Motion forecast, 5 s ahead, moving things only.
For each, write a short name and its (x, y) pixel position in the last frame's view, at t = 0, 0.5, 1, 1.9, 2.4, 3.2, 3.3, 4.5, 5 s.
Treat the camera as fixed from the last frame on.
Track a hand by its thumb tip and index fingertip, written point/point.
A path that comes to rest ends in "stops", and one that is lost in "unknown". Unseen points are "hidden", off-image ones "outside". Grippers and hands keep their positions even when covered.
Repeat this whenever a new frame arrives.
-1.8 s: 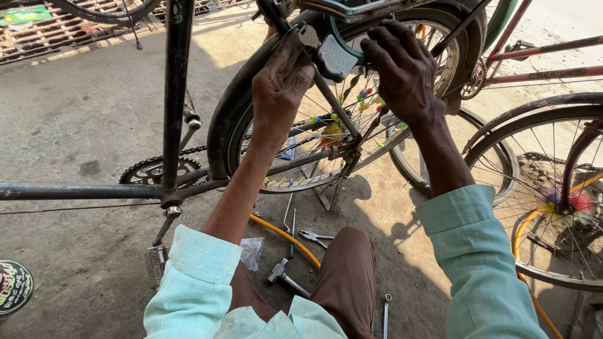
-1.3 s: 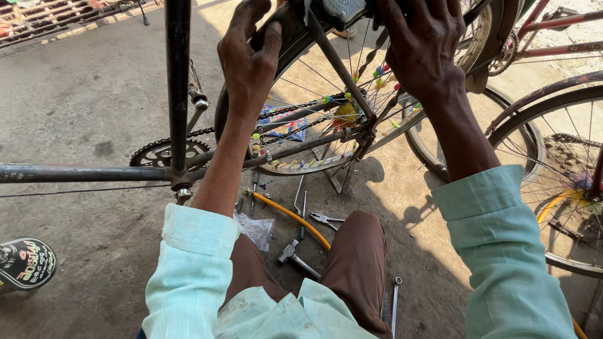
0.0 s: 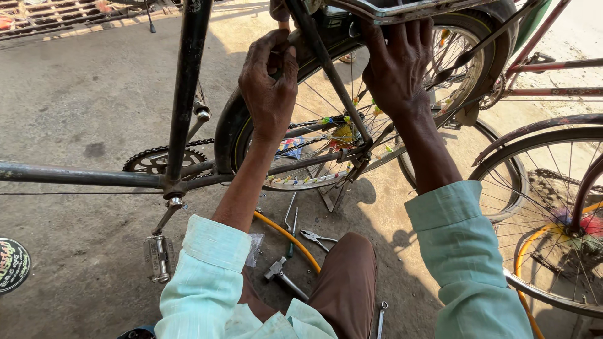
green ring lock: (334, 21) (336, 15) (366, 1) (372, 2) (379, 50) (350, 161) (356, 170) (365, 10) (355, 15)
left hand: (296, 49)/(289, 34) (281, 33)/(283, 25) outside outside/(327, 8) (301, 23)/(306, 21) (323, 146)/(324, 131) (338, 147)/(341, 133) (295, 29)/(302, 27) (311, 7)/(304, 1)
right hand: (385, 42)/(364, 12) (368, 34)/(371, 9) (393, 33)/(402, 18) (395, 26)/(399, 7) (417, 59)/(415, 60) (343, 191)/(342, 174) (403, 176)/(392, 146) unknown

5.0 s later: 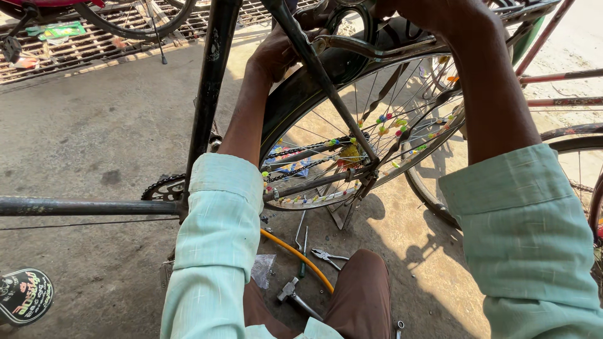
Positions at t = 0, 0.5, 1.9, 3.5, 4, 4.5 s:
green ring lock: (347, 38) (355, 47) (339, 42) (333, 69) (335, 75) (338, 73)
left hand: (305, 33)/(299, 27) (312, 41)/(320, 22) (294, 33)/(293, 32) unknown
right hand: (373, 18)/(384, 10) (382, 6)/(378, 9) (382, 73)/(370, 48) (326, 93)/(333, 83) (327, 92)/(334, 80) (329, 86)/(337, 77)

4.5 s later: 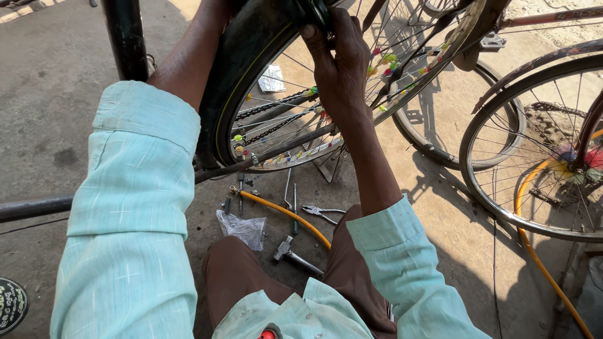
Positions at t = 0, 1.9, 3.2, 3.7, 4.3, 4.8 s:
clear plastic bag: (242, 229) (242, 229) (280, 160) (285, 161) (237, 200) (246, 247)
perforated metal strip: hidden hidden hidden hidden (224, 195) (242, 234)
perforated metal strip: hidden hidden hidden hidden (224, 195) (242, 234)
right hand: (304, 30)/(313, 17) (299, 212)/(297, 209) (307, 145)/(299, 144) (332, 150)/(323, 149) (313, 196)/(312, 196) (266, 214)/(268, 209)

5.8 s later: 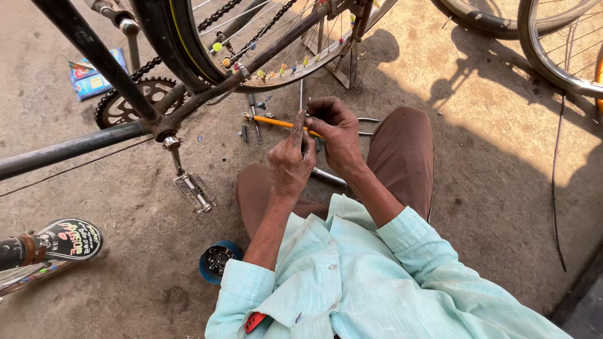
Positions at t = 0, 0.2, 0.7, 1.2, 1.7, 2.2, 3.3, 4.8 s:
perforated metal strip: (303, 137) (305, 134) (304, 133) (305, 139) (302, 151) (281, 154) (275, 176) (290, 180)
perforated metal strip: (303, 137) (305, 134) (304, 133) (305, 139) (302, 151) (281, 156) (275, 177) (289, 182)
bent metal rod tool: (301, 94) (301, 94) (301, 94) (301, 94) (301, 94) (301, 94) (301, 94) outside
small metal bolt: (308, 115) (309, 105) (294, 112) hidden hidden hidden hidden hidden
left hand: (308, 135)/(300, 110) (309, 136)/(300, 111) (311, 136)/(296, 111) (311, 142)/(304, 120) (302, 154)/(296, 129) (282, 163)/(281, 153) (284, 173)/(284, 176) (294, 179)/(298, 176)
right hand: (311, 119)/(315, 106) (315, 107)/(311, 114) (309, 113)/(305, 116) (316, 121)/(310, 122) (308, 134)/(301, 136) (291, 175)/(292, 169) (296, 170)/(293, 165) outside

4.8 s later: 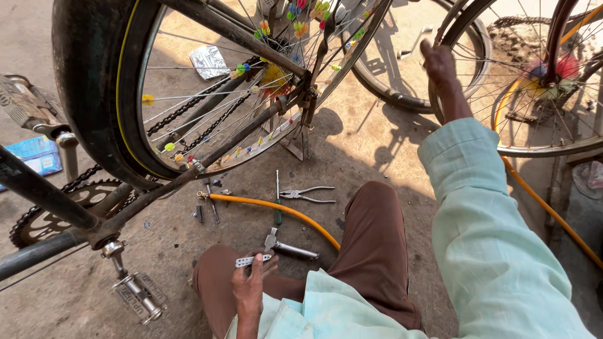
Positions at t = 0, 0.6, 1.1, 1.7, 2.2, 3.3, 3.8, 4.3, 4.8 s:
perforated metal strip: (253, 259) (264, 232) (269, 234) (275, 233) (278, 231) (261, 224) (217, 234) (216, 227) (242, 232)
perforated metal strip: (253, 262) (269, 235) (272, 239) (275, 240) (277, 240) (260, 232) (212, 249) (202, 238) (221, 252)
left hand: (258, 257)/(261, 252) (269, 229)/(263, 215) (272, 229)/(263, 216) (273, 226)/(266, 214) (276, 226)/(269, 214) (272, 216)/(272, 217) (226, 230)/(223, 222) (215, 230)/(219, 225) (239, 225)/(239, 223)
right hand: (419, 42)/(423, 63) (275, 211)/(270, 220) (270, 218)/(267, 216) (275, 216)/(272, 215) (277, 216)/(271, 215) (283, 216)/(278, 217) (290, 174)/(287, 178) (268, 204)/(264, 202) (236, 220)/(234, 218)

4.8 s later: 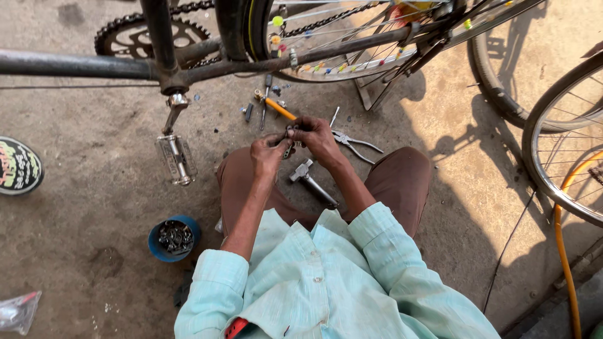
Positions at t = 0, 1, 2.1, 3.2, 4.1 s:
perforated metal strip: (289, 146) outside outside outside outside
perforated metal strip: (276, 152) (287, 186) stops
left hand: (289, 138)/(289, 137) outside outside outside outside
right hand: (291, 132)/(289, 129) outside outside outside outside

